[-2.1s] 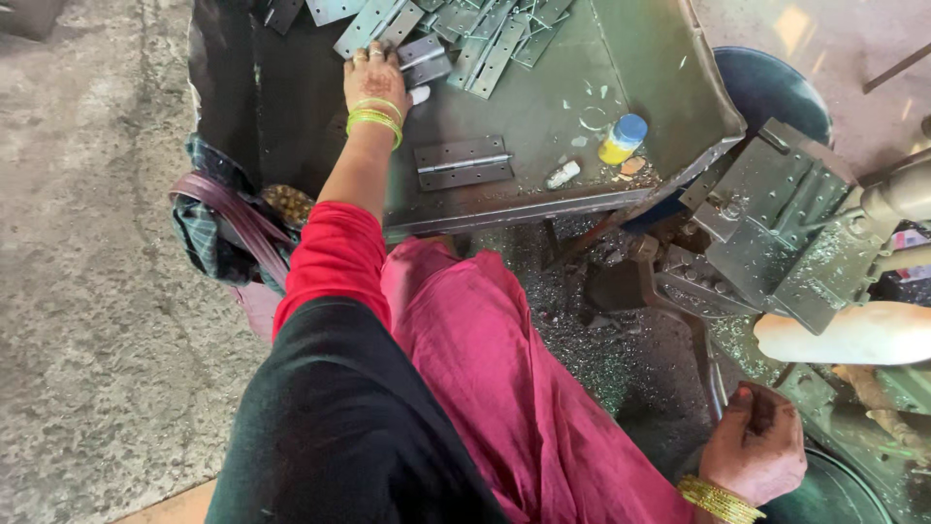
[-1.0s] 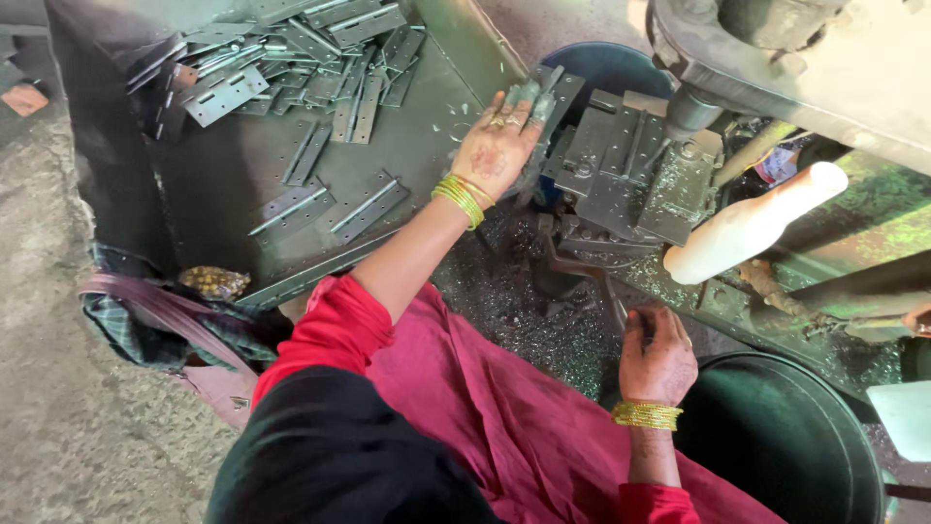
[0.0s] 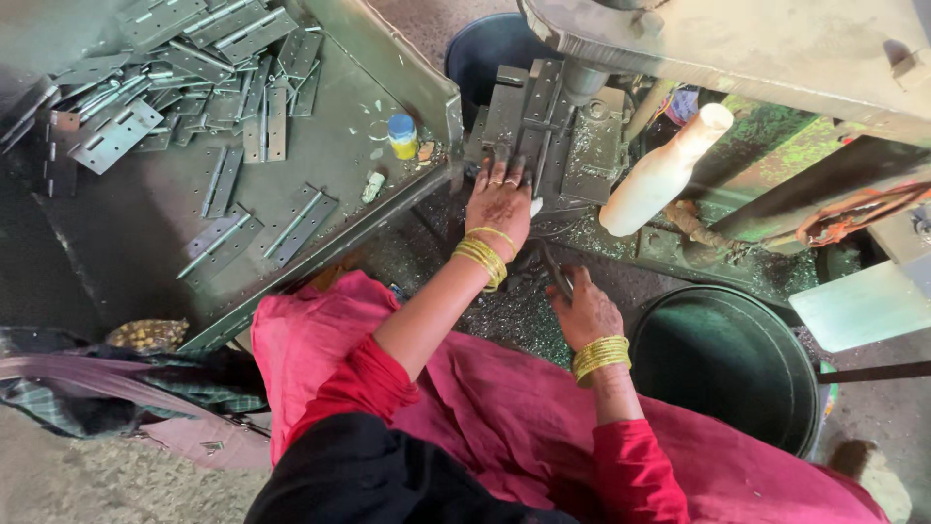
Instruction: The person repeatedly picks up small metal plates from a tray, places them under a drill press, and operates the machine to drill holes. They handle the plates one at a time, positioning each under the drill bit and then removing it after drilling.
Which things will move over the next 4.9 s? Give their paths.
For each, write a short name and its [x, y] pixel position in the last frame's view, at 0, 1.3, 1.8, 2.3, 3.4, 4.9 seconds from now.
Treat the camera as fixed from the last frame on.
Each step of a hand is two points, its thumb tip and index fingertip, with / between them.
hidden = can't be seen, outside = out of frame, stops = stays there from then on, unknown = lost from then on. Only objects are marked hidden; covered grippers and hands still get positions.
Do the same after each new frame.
steel hinge plate: [535, 153] [550, 118] [540, 97] [553, 135] [541, 155] [532, 104]
bent metal drill press lever: [550, 262] [547, 285] [546, 285] [547, 258] [548, 265] [545, 282]
left hand: [529, 201]/[533, 175] [539, 162]/[539, 136] [535, 142]/[536, 124] [544, 170]/[548, 146] [528, 191]/[525, 187] [539, 150]/[533, 126]
right hand: [551, 288]/[567, 270] [539, 316]/[556, 325] [547, 314]/[561, 320] [549, 283]/[566, 271] [552, 304]/[568, 304] [551, 314]/[563, 312]

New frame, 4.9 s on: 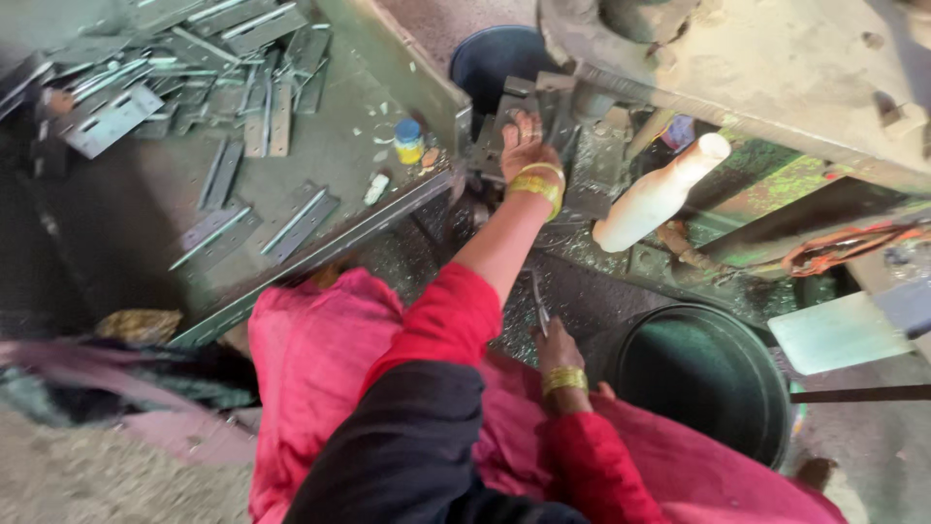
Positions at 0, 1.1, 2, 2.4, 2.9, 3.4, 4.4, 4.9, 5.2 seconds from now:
steel hinge plate: [297, 223] [314, 208] [539, 176] [549, 164] [543, 161] [544, 149] [548, 123] [544, 166] [548, 178]
bent metal drill press lever: [535, 291] [552, 267] [541, 276] [545, 275] [535, 290] [538, 286] [540, 279] stops
left hand: [539, 162]/[534, 138] [335, 209]/[300, 186] [531, 194]/[527, 163] [537, 203]/[535, 174] [527, 202]/[531, 184] [530, 195]/[531, 178] [535, 175]/[537, 155] [584, 159]/[591, 149] [533, 204]/[532, 198]
right hand: [540, 323]/[552, 321] [559, 305]/[579, 292] [543, 316]/[561, 300] [544, 311]/[567, 291] [538, 334]/[552, 327] [544, 325]/[560, 324] [550, 323]/[565, 306] [545, 305]/[557, 293] [542, 306]/[558, 295]

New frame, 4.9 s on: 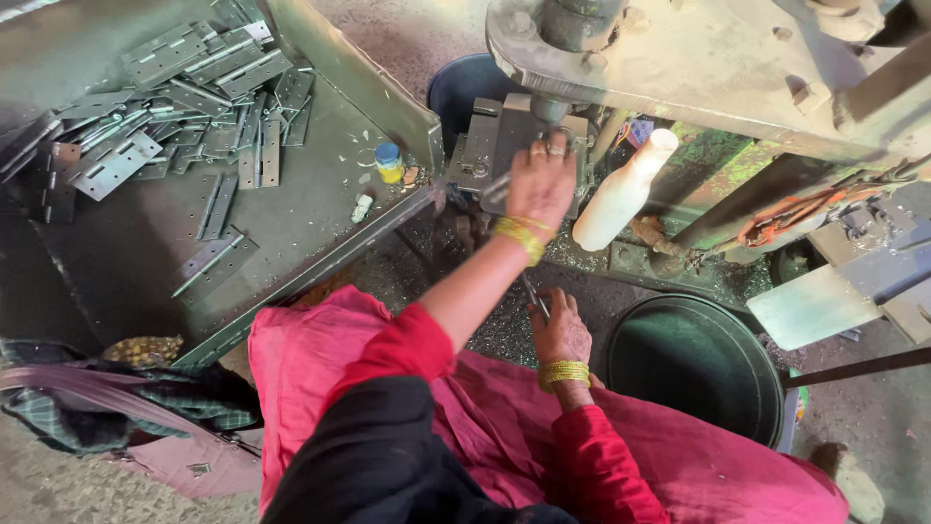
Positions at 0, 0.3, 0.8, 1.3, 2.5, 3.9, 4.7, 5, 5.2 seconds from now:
steel hinge plate: [516, 175] [523, 187] [518, 189] [520, 181] [524, 148] hidden hidden hidden hidden
steel hinge plate: [212, 263] [212, 263] [212, 263] [212, 263] [212, 263] [245, 266] [282, 253] stops
left hand: [555, 167]/[561, 157] [513, 214]/[512, 209] [520, 209]/[509, 199] [526, 215]/[508, 201] [510, 193]/[511, 178] [313, 235]/[264, 219] [280, 165]/[288, 184] [266, 195]/[253, 193] [277, 167]/[263, 177]
right hand: [533, 308]/[544, 295] [531, 310]/[546, 298] [528, 309]/[548, 291] [527, 311]/[547, 290] [537, 328]/[551, 324] [563, 288]/[567, 280] [557, 297]/[563, 291] [545, 294]/[551, 287] [544, 296]/[549, 291]

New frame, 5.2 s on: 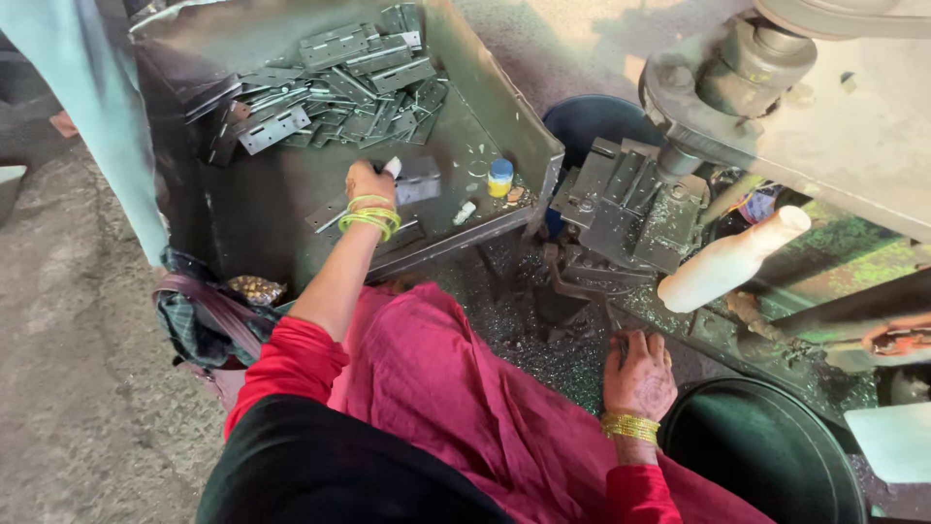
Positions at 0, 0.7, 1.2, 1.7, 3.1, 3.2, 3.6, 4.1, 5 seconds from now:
steel hinge plate: [410, 182] [574, 194] [613, 226] [622, 203] [619, 198] [610, 227] [626, 206] [612, 224] [612, 219]
bent metal drill press lever: [607, 309] [601, 309] [602, 319] [604, 326] [598, 323] [599, 320] [599, 323] [601, 319] [588, 334]
left hand: [397, 159]/[382, 165] [561, 217]/[579, 205] [595, 259]/[595, 253] [591, 251]/[592, 244] [606, 250]/[601, 224] [594, 281]/[591, 245] [636, 223]/[633, 224] [602, 243]/[607, 225] [594, 245]/[592, 230]
right hand: [615, 342]/[622, 338] [606, 348]/[616, 343] [602, 366]/[623, 350] [603, 379]/[620, 375] [599, 367]/[618, 350] [597, 355]/[616, 340] [600, 353]/[612, 343] [593, 354]/[618, 336] [587, 377]/[600, 373]

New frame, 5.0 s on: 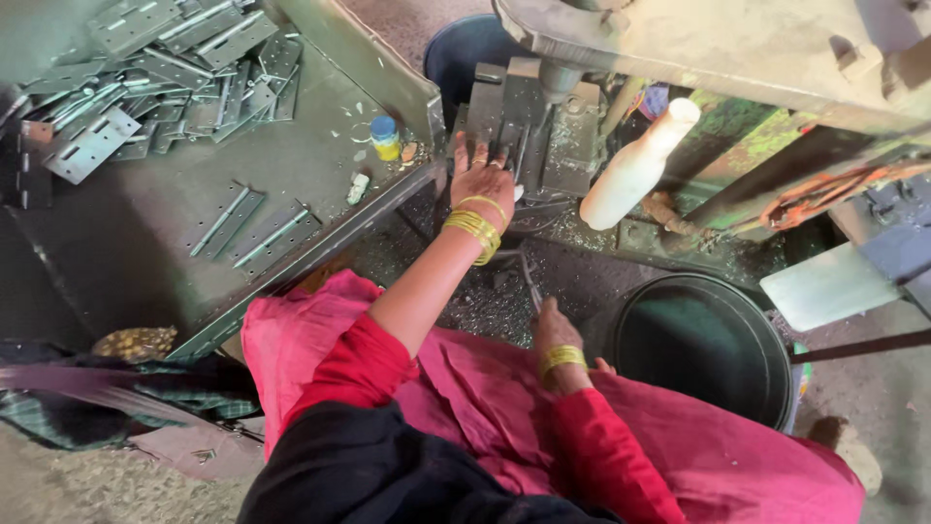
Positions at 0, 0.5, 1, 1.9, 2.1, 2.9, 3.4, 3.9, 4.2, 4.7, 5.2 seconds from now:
steel hinge plate: [518, 153] [524, 130] [522, 106] hidden hidden hidden hidden hidden hidden hidden hidden
steel hinge plate: [225, 221] [225, 221] [225, 221] [236, 208] [222, 194] [500, 157] [523, 151] [523, 150] [521, 136] [526, 124] [524, 100]
bent metal drill press lever: [527, 272] [531, 263] [535, 262] [542, 252] [541, 252] [533, 261] [535, 264] [531, 274] stops
left hand: [507, 185]/[501, 168] [508, 167]/[514, 139] [516, 151]/[514, 125] [251, 200]/[230, 199] [232, 198]/[226, 194] [491, 187]/[496, 175] [524, 191]/[530, 164] [507, 191]/[508, 184] [520, 177]/[517, 165] [514, 161]/[514, 142] [524, 145]/[519, 130]
right hand: [535, 314]/[547, 306] [546, 309]/[560, 305] [543, 312]/[559, 304] [557, 290]/[573, 272] [558, 290]/[571, 273] [542, 298]/[557, 278] [540, 297]/[554, 276] [538, 318]/[551, 309] stops

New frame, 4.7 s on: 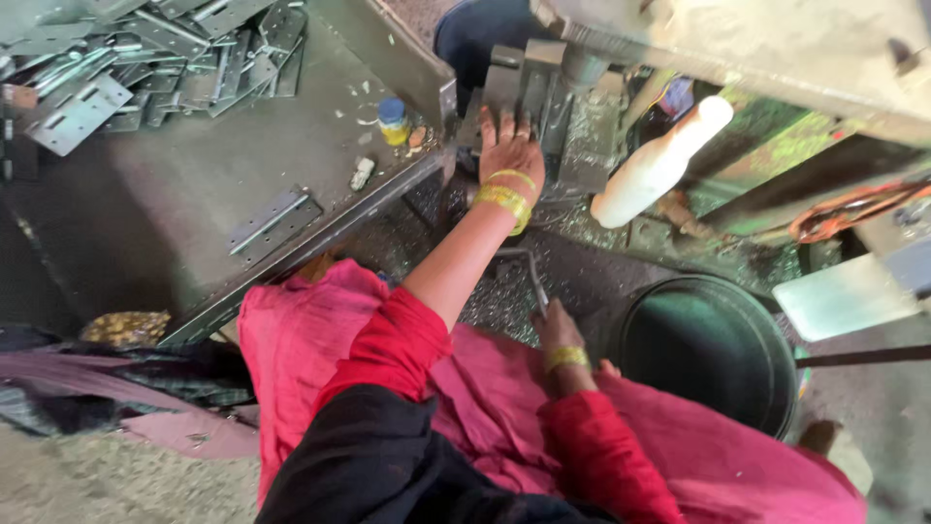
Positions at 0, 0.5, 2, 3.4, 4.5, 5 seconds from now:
steel hinge plate: [541, 114] [541, 87] [528, 155] [540, 114] [527, 77] hidden
bent metal drill press lever: [532, 272] [535, 269] [536, 254] [536, 266] [534, 270] [546, 247]
left hand: [526, 151]/[527, 131] [536, 134]/[532, 117] [509, 200]/[506, 201] [524, 157]/[523, 142] [537, 130]/[527, 114] [371, 181]/[355, 151]
right hand: [530, 311]/[547, 310] [534, 312]/[549, 304] [532, 290]/[558, 279] [538, 303]/[555, 301] [544, 308]/[558, 297] [557, 291]/[578, 277]

